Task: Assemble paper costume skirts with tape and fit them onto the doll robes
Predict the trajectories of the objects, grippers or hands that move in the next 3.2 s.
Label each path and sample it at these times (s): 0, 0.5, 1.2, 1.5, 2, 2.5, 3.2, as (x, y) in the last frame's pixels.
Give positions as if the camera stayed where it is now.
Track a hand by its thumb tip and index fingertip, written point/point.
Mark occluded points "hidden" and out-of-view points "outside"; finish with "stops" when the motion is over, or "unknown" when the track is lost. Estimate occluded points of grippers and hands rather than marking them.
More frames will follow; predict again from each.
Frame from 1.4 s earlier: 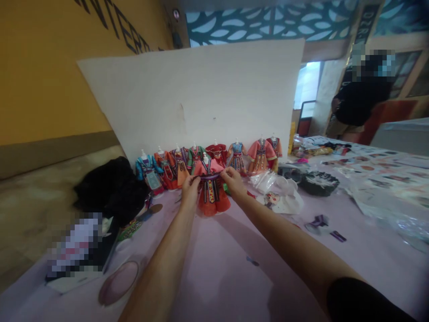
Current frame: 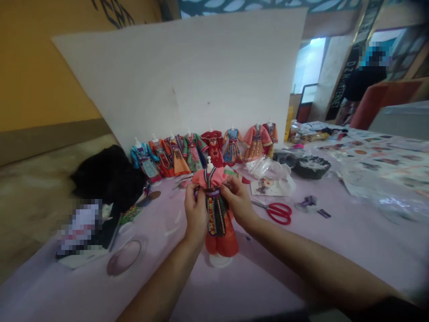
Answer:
doll mannequin in pink and orange robe: (216, 206) (209, 224) (208, 245) (207, 246) (206, 245) (205, 249) (206, 249)
dark patterned skirt with purple waistband: (215, 213) (214, 244) (207, 271) (207, 271) (207, 274) (207, 279) (206, 274)
left hand: (204, 187)/(204, 184) (190, 208)/(192, 207) (196, 226)/(194, 225) (200, 225)/(194, 219) (203, 229)/(198, 216) (203, 227)/(198, 216) (197, 228)/(194, 217)
right hand: (218, 186)/(224, 189) (217, 211)/(219, 212) (217, 233)/(216, 232) (216, 233)/(213, 230) (212, 238)/(207, 225) (211, 246)/(203, 229) (211, 245)/(206, 230)

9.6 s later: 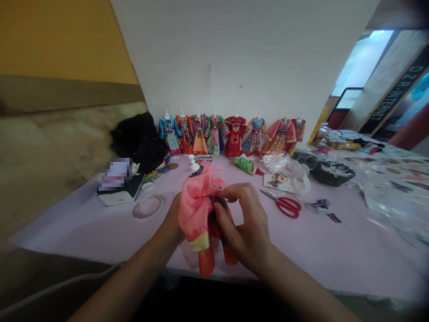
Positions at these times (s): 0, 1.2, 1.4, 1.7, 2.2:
dark patterned skirt with purple waistband: (219, 215) (224, 220) (224, 222) hidden hidden
right hand: (222, 205)/(220, 201) (216, 222)/(217, 213) (210, 225)/(218, 211) (225, 217)/(218, 210) (223, 224)/(215, 219)

